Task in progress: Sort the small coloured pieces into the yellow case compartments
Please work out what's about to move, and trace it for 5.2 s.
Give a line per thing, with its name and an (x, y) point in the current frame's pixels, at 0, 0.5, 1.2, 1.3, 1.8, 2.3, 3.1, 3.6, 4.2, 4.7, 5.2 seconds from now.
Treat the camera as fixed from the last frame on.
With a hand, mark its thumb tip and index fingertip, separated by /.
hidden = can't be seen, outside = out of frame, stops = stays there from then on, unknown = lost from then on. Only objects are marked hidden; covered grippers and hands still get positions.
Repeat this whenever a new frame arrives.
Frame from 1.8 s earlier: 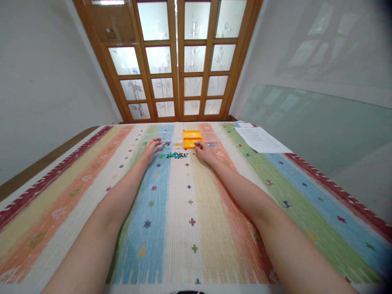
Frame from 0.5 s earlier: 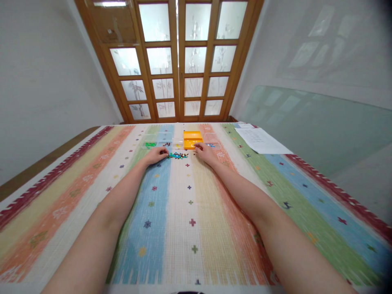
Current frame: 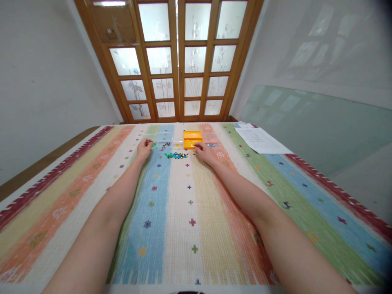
small green bead: hidden hidden hidden hidden hidden hidden hidden hidden hidden (167, 153) (157, 145)
left hand: (153, 144)/(153, 143) (150, 145)/(151, 142) (164, 153)/(165, 153) (165, 153)/(166, 153) (170, 154)/(172, 154) (170, 155)/(172, 154) (167, 153)/(169, 153) (166, 153)/(169, 153) (165, 154)/(168, 154) (167, 155)/(168, 155) (157, 146)/(158, 145)
right hand: (198, 149)/(194, 146) (198, 149)/(194, 146) (190, 154)/(186, 153) (190, 155)/(186, 155) (189, 157)/(185, 154) (189, 156)/(186, 157) (196, 151)/(193, 152) (199, 157)/(195, 156) (199, 147)/(197, 146) stops

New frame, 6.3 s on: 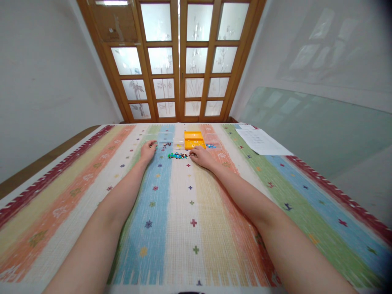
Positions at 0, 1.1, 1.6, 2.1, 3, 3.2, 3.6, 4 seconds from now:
small dark red bead: (190, 154) (185, 152) (167, 145) hidden hidden hidden hidden hidden

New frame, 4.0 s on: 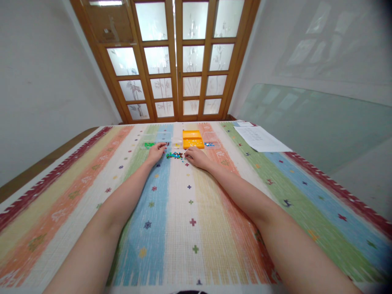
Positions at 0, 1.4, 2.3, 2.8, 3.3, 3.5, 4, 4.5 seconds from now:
small blue bead: hidden hidden hidden (189, 156) (196, 147) (207, 140) hidden hidden
left hand: (166, 148)/(167, 145) (170, 151)/(173, 150) (174, 152)/(177, 153) (175, 154)/(179, 154) (179, 157)/(182, 157) (183, 161)/(186, 161) (182, 161)/(187, 160) (181, 160)/(182, 162)
right hand: (187, 157)/(185, 159) (201, 144)/(200, 142) (194, 157)/(192, 159) (191, 159)/(189, 160) (198, 149)/(195, 149) (209, 140)/(207, 140) (198, 145)/(197, 141) (194, 148)/(192, 145)

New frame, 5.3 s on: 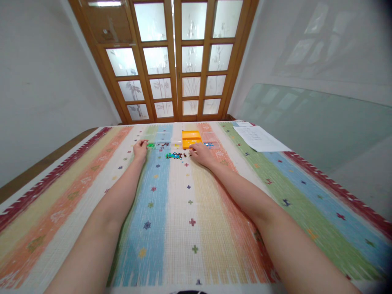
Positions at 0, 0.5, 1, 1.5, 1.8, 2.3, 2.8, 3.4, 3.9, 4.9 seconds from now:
left hand: (147, 142)/(148, 141) (147, 142)/(147, 142) (151, 144)/(152, 142) (169, 152)/(171, 152) (176, 155)/(179, 155) (177, 158)/(181, 156) (177, 159)/(182, 155) (178, 159)/(183, 158) (179, 160)/(184, 158) (166, 149)/(170, 146)
right hand: (191, 151)/(189, 150) (187, 156)/(185, 156) (186, 157)/(184, 157) (191, 155)/(188, 155) (190, 155)/(188, 155) (197, 149)/(194, 149) (192, 156)/(189, 157) (198, 145)/(196, 145) (198, 144)/(196, 140) (197, 146)/(195, 142)

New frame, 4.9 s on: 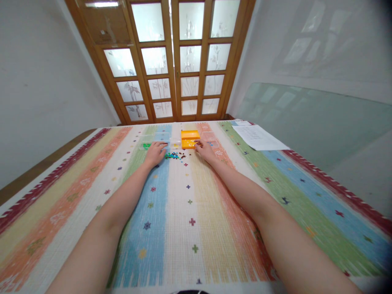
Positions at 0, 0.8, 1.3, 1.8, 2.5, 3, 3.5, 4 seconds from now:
small green bead: hidden hidden hidden hidden (166, 153) (151, 144) hidden hidden
left hand: (165, 149)/(169, 146) (169, 155)/(173, 154) (167, 154)/(170, 155) (167, 154)/(168, 155) (166, 154)/(166, 154) (152, 144)/(152, 143) (141, 143)/(143, 142) (148, 145)/(151, 144)

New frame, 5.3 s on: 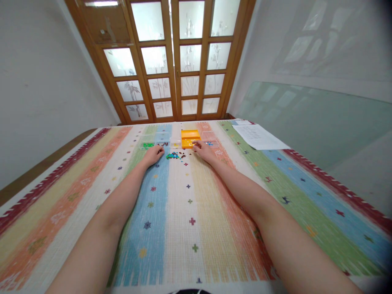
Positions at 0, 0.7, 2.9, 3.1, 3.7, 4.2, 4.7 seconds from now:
left hand: (164, 153)/(164, 154) (161, 158)/(161, 158) (149, 147)/(148, 149) (149, 148)/(149, 149) unknown

